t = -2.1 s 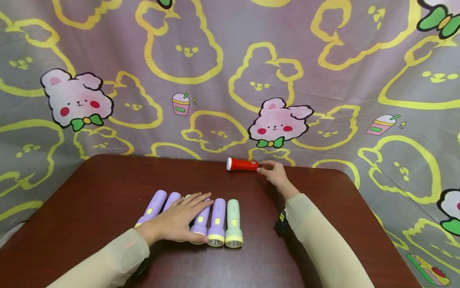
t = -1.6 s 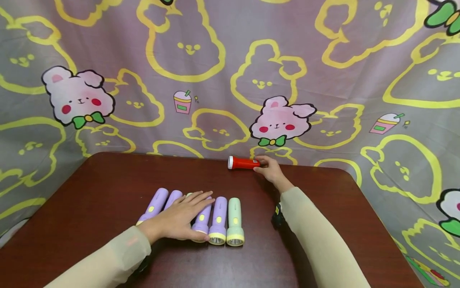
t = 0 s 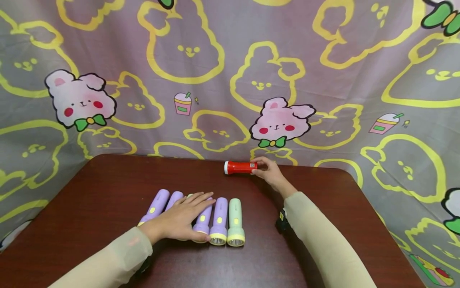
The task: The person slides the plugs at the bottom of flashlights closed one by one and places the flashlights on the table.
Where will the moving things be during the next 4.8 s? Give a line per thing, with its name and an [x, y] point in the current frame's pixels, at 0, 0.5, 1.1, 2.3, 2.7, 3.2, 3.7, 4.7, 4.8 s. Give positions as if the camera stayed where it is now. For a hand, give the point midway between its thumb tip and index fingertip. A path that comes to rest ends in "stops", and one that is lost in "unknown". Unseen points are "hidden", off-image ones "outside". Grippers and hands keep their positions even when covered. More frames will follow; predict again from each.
red flashlight with white rim: [241, 167] [240, 168] [238, 173] [248, 179] [254, 182] [254, 191] [252, 196] [246, 201] [246, 202]
right hand: [252, 167] [251, 163] [249, 164] [252, 164] [259, 165] [259, 171] [256, 175] [250, 180] [250, 181]

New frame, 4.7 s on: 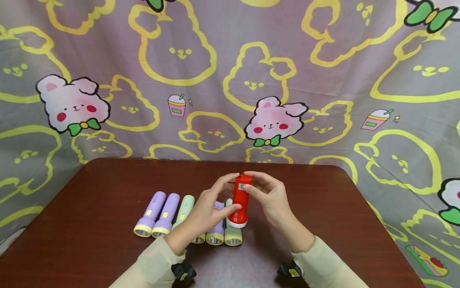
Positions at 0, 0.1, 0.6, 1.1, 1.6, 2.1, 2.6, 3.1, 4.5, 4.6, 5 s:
red flashlight with white rim: [240, 202] [240, 202] [239, 205] [238, 206] [238, 204] [238, 205] [239, 204] [244, 201] [252, 202] [252, 203] [252, 209]
left hand: [239, 191] [239, 192] [240, 196] [239, 195] [239, 193] [239, 193] [241, 193] [246, 191] [250, 187] [250, 189] [249, 195]
right hand: [244, 180] [244, 181] [244, 189] [244, 190] [243, 189] [241, 189] [242, 188] [246, 187] [255, 193] [255, 194] [253, 201]

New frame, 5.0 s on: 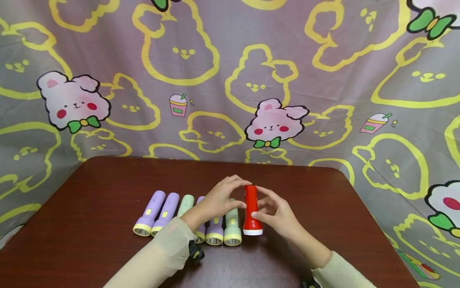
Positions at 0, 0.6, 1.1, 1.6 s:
red flashlight with white rim: [252, 210] [251, 218] [250, 219] [249, 221]
left hand: [249, 196] [248, 204] [248, 205] [247, 208]
right hand: [253, 202] [252, 209] [251, 212] [250, 213]

